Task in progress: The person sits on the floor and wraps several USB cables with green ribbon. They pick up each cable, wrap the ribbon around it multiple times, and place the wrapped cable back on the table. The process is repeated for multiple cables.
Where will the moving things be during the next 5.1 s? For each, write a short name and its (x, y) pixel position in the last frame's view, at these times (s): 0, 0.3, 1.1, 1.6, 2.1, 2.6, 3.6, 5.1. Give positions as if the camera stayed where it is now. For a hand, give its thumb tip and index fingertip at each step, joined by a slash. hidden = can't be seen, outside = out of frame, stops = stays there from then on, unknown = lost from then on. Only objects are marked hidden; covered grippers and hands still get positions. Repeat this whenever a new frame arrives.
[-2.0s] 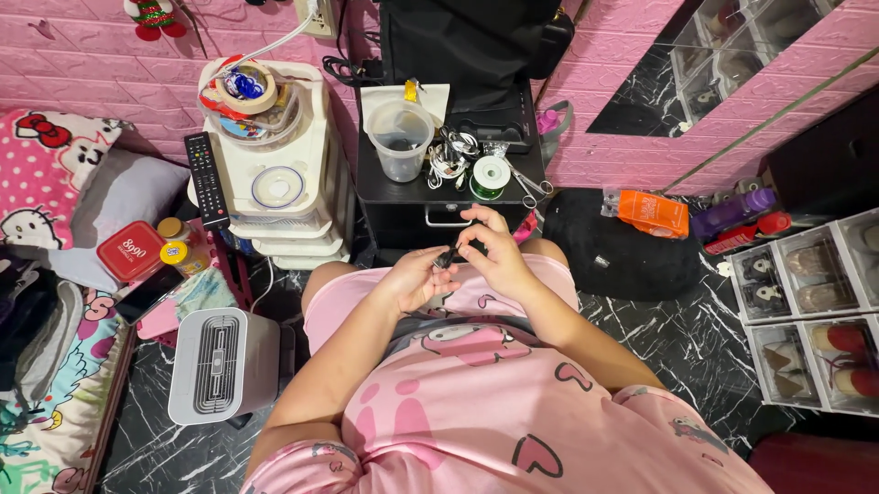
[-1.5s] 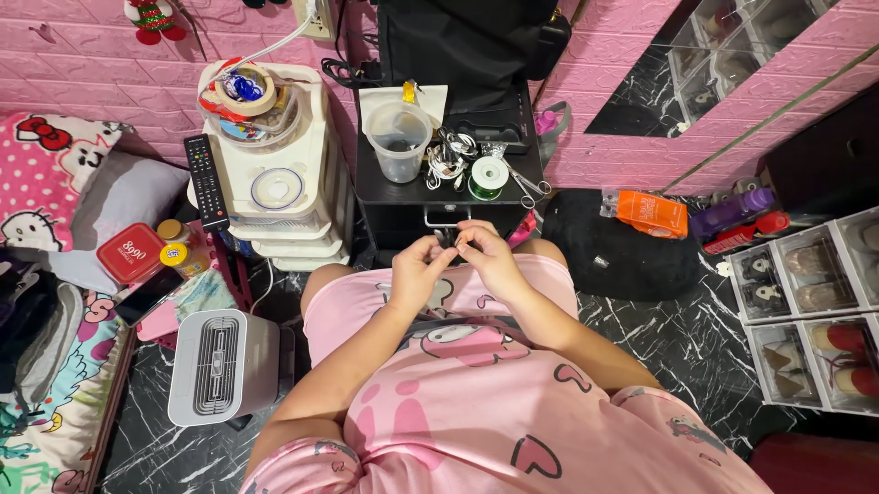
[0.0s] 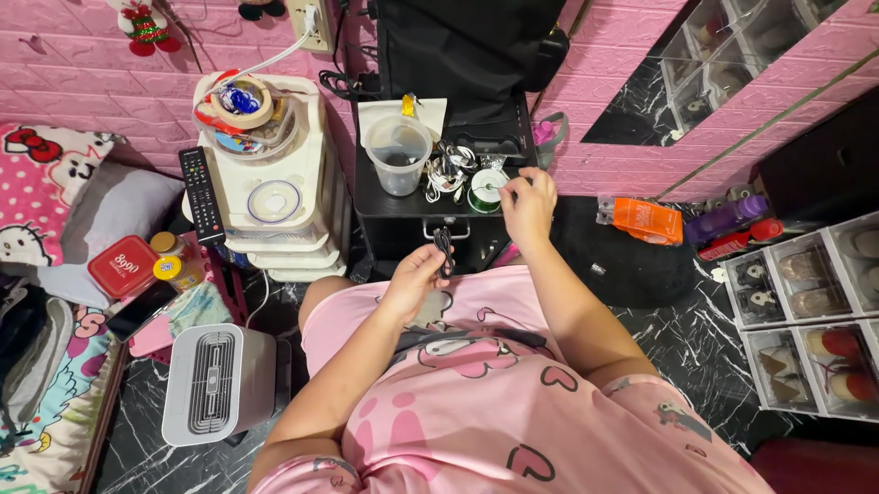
black USB cable: (444, 248) (440, 248) (437, 253) (429, 262) (435, 275) (411, 261) (443, 289) (435, 288)
left hand: (440, 253)/(450, 253) (440, 258)/(442, 253) (438, 255)/(434, 257) (394, 231)/(394, 232) (365, 217)/(366, 220) (316, 199)/(317, 201) (526, 354)/(548, 329) (401, 248)/(415, 257)
right hand: (501, 192)/(508, 192) (495, 189)/(503, 185) (470, 268)/(471, 246) (448, 277)/(452, 294) (463, 304)/(461, 312) (486, 314)/(483, 315) (453, 304)/(443, 308) (451, 302)/(454, 306)

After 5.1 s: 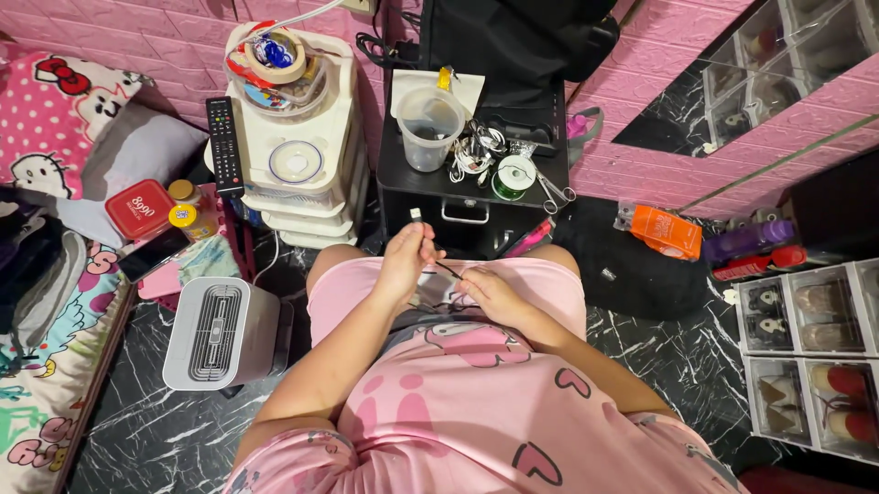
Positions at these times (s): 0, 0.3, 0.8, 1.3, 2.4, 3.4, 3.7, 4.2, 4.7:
black USB cable: (446, 269) (444, 264) (436, 228) (456, 237) (452, 247) (455, 247) (454, 236) (475, 267) (468, 251)
left hand: (418, 224)/(430, 234) (407, 218)/(421, 229) (437, 238)/(450, 266) (450, 224)/(469, 237) (375, 183)/(385, 191) (449, 211)/(463, 221) (443, 208)/(461, 208) (466, 264)/(476, 276) (458, 240)/(470, 248)
right hand: (461, 285)/(463, 289) (463, 280)/(463, 276) (469, 282)/(467, 280) (445, 277)/(439, 265) (505, 266)/(508, 285) (463, 282)/(461, 263) (474, 264)/(469, 273) (481, 261)/(487, 252) (485, 242)/(486, 238)

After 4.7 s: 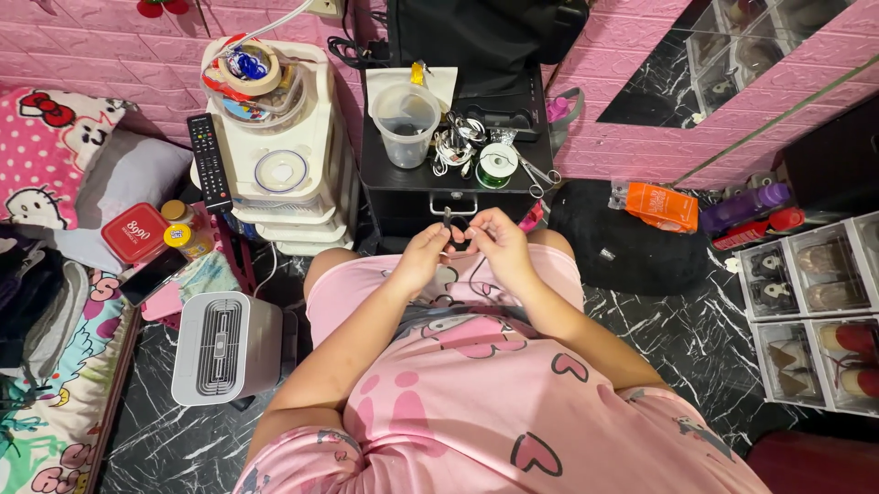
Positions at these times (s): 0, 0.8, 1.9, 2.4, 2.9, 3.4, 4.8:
left hand: (447, 231)/(459, 239) (462, 246)/(473, 258) (445, 231)/(455, 241) (463, 241)/(469, 253) (464, 240)/(465, 253) (451, 236)/(466, 239) (452, 236)/(462, 241)
right hand: (473, 232)/(474, 227) (456, 238)/(440, 233) (472, 231)/(469, 247) (478, 233)/(486, 240) (473, 238)/(478, 240) (474, 238)/(473, 230) (465, 245)/(466, 236)

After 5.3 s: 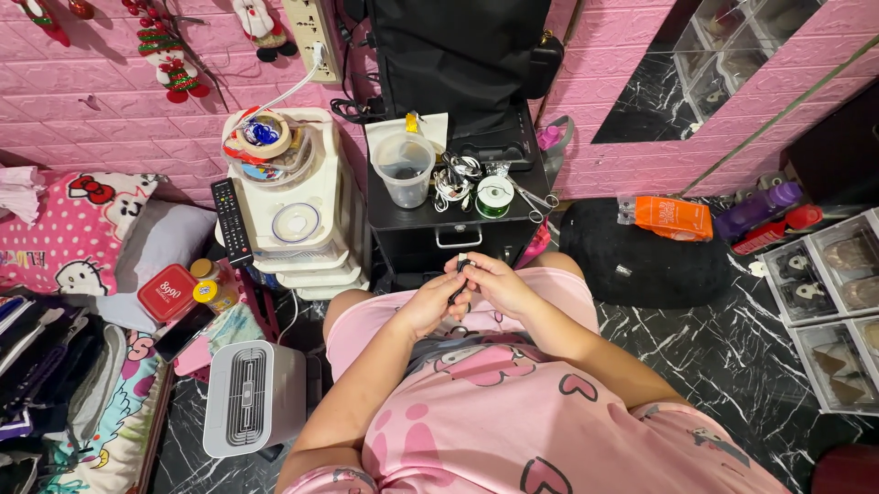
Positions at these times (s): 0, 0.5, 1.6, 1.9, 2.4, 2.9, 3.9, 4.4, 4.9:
black USB cable: (460, 277) (468, 271) (468, 271) (467, 264) (435, 281) (454, 262) (453, 258) (460, 261) (452, 264)
left hand: (463, 274)/(470, 288) (466, 279)/(475, 280) (463, 269)/(472, 283) (460, 264)/(470, 274) (427, 290)/(442, 294) (444, 269)/(456, 274) (443, 261)/(454, 266) (447, 263)/(456, 267) (439, 261)/(450, 267)
right hand: (464, 269)/(450, 267) (469, 261)/(461, 264) (469, 260)/(455, 260) (475, 250)/(463, 253) (469, 197)/(466, 190) (495, 192)/(496, 189) (460, 262)/(458, 261) (461, 272)/(460, 260) (460, 272)/(460, 264)

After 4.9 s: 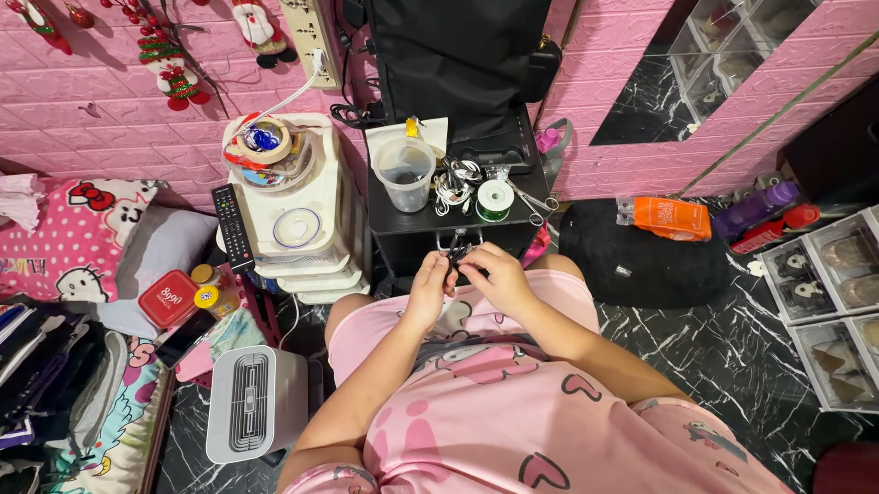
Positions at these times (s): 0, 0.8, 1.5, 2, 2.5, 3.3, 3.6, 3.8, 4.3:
left hand: (444, 258)/(454, 264) (457, 268)/(458, 276) (465, 275)/(458, 269) (466, 279)/(463, 273) (450, 259)/(457, 266) (450, 264)/(456, 266) (455, 267)/(454, 259) (462, 273)/(455, 262) (453, 267)/(443, 249)

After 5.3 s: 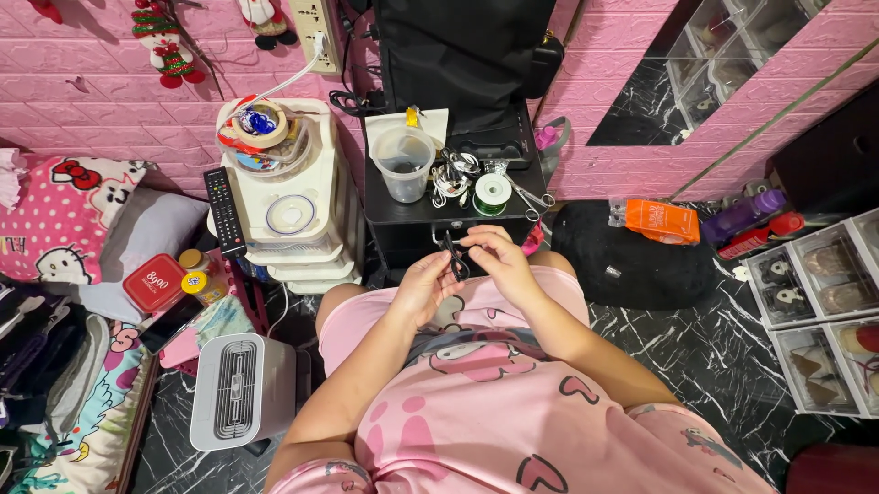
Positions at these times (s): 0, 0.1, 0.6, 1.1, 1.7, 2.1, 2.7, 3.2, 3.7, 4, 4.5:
black USB cable: (455, 257) (455, 257) (463, 272) (456, 258) (462, 246) (463, 234) (459, 168) (458, 165) hidden hidden hidden
clear plastic tub: (404, 163) (404, 163) (404, 163) (404, 163) (404, 163) (404, 163) (404, 163) (404, 163) (404, 163) (409, 168) (413, 198)
left hand: (445, 253)/(454, 257) (446, 253)/(454, 257) (453, 261)/(462, 265) (455, 260)/(462, 260) (460, 246)/(460, 234) (455, 245)/(456, 229) (448, 234)/(449, 222) (440, 236)/(443, 228) (419, 216)/(397, 190) (414, 206)/(401, 180) (414, 235)/(406, 225)
right hand: (473, 253)/(465, 245) (469, 260)/(464, 252) (471, 266)/(469, 257) (468, 263)/(469, 260) (476, 248)/(468, 250) (468, 259)/(471, 251) (461, 179)/(471, 176) (459, 179)/(470, 178) (457, 180)/(465, 173) (447, 193)/(449, 183) (439, 200)/(438, 191)

